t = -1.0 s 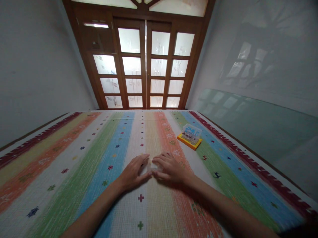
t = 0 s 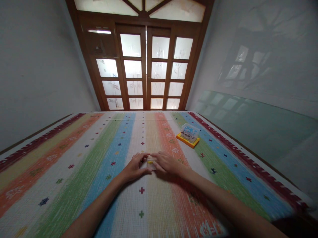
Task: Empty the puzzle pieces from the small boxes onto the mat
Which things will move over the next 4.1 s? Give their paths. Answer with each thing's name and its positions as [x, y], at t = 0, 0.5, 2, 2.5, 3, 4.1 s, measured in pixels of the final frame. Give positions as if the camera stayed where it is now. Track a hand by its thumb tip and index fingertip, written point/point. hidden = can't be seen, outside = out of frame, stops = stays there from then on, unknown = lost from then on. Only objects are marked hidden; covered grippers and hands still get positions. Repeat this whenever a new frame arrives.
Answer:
small clear plastic box: [151, 163] [152, 162] [118, 146] [83, 157] [84, 161] [84, 158]
yellow puzzle pieces: [150, 161] [150, 160] hidden [114, 151] stops
left hand: [152, 170]/[151, 156] [150, 170]/[150, 152] [112, 155]/[119, 149] [89, 157]/[77, 156] [90, 160]/[77, 161] [105, 157]/[105, 151]
right hand: [153, 166]/[149, 161] [156, 148]/[154, 151] [157, 161]/[155, 160] [157, 162]/[154, 162] [156, 162]/[156, 166] [156, 163]/[155, 167]

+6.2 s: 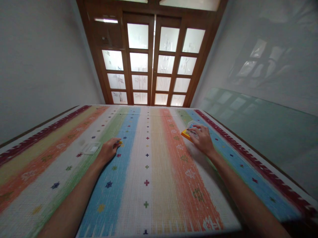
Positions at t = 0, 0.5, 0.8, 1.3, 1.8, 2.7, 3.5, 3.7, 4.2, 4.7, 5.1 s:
medium clear plastic box: [192, 125] [192, 125] [193, 124] [153, 160] [147, 157] [148, 158] [148, 158] [148, 158] stops
blue puzzle pieces: [197, 127] [197, 127] [193, 124] [153, 160] [147, 158] [148, 157] [148, 159] [148, 159] [152, 159] [152, 157] [149, 158]
left hand: [119, 145]/[122, 141] [122, 145]/[123, 142] [123, 144]/[125, 140] [151, 168]/[153, 153] [144, 165]/[153, 153] [144, 164]/[152, 152] [144, 164]/[152, 153] [145, 163]/[152, 152] [150, 167]/[150, 146] [147, 163]/[146, 142] [144, 160]/[147, 140]
right hand: [189, 133]/[188, 131] [192, 129]/[195, 121] [188, 127]/[192, 119] [154, 167]/[149, 155] [149, 163]/[143, 158] [150, 163]/[145, 158] [148, 163]/[144, 157] [147, 163]/[144, 157] [154, 152]/[150, 148] [157, 136]/[155, 139] [157, 136]/[156, 140]

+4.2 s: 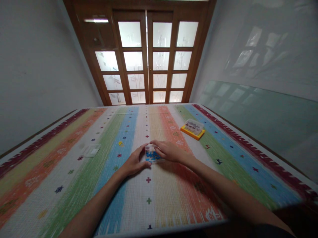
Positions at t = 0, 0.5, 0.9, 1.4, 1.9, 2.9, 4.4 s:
medium clear plastic box: [152, 155] [152, 155] [149, 156] [145, 154] [134, 150] [110, 139] [118, 134]
blue puzzle pieces: [152, 156] [152, 155] [148, 156] [143, 154] [133, 151] [112, 141] [118, 141]
left hand: [151, 165]/[149, 144] [148, 161]/[146, 140] [144, 158]/[146, 138] [140, 155]/[143, 136] [132, 151]/[135, 134] [108, 140]/[105, 127] [114, 143]/[118, 129]
right hand: [154, 149]/[150, 146] [156, 134]/[154, 137] [156, 133]/[155, 138] [159, 141]/[159, 143] [161, 149]/[161, 152] [161, 152]/[161, 155] [160, 153]/[159, 155]

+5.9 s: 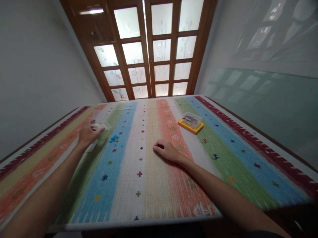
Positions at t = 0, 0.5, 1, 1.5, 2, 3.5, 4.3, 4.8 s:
medium clear plastic box: [100, 124] [104, 130] [102, 131] [100, 133] [97, 135] stops
left hand: [104, 128]/[95, 121] [108, 134]/[103, 138] [103, 137]/[102, 139] [101, 139]/[101, 141] [99, 140]/[100, 142] [121, 139]/[121, 135] [122, 136]/[124, 135] [123, 136]/[125, 134]

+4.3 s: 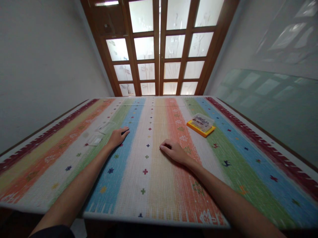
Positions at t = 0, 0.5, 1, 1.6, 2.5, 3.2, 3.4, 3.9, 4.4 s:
large clear plastic box: [203, 121] [203, 121] [203, 121] [203, 121] [203, 121] [203, 121] [201, 121] [199, 119] [153, 153]
dark red puzzle pieces: [202, 122] [202, 122] [202, 122] [202, 122] [202, 122] [201, 121] [201, 121] [199, 119] [154, 153]
left hand: [129, 132]/[131, 130] [130, 131]/[131, 129] [125, 128]/[128, 130] [129, 136]/[128, 129] [118, 138]/[125, 131] [119, 138]/[123, 129] [118, 136]/[122, 131] [110, 130]/[113, 137] [148, 164]/[149, 139]
right hand: [161, 147]/[161, 150] [162, 147]/[162, 150] [162, 148]/[161, 150] [162, 148]/[161, 150] [162, 147]/[161, 150] [192, 126]/[191, 121] [197, 124]/[201, 116] [194, 120]/[199, 114] [155, 160]/[152, 147]

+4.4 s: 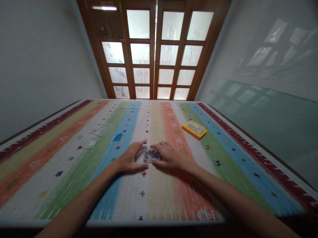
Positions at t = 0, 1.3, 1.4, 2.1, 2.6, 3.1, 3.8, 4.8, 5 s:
large clear plastic box: [153, 154] [145, 154] [145, 154] [148, 157] [143, 153] [106, 132] [110, 129] [116, 131] [117, 131]
dark red puzzle pieces: [153, 155] [146, 153] [146, 153] [150, 157] [144, 153] [109, 133] [109, 133] [115, 137] [115, 138]
left hand: [146, 166]/[147, 142] [145, 160]/[147, 147] [145, 160]/[147, 148] [146, 161]/[146, 139] [140, 156]/[142, 138] [107, 137]/[102, 122] [108, 137]/[111, 125] [108, 136]/[116, 126] [108, 137]/[117, 129]
right hand: [153, 162]/[150, 149] [148, 154]/[144, 151] [148, 154]/[144, 151] [155, 140]/[153, 144] [157, 136]/[154, 135] [152, 161]/[148, 150] [151, 163]/[147, 154] stops

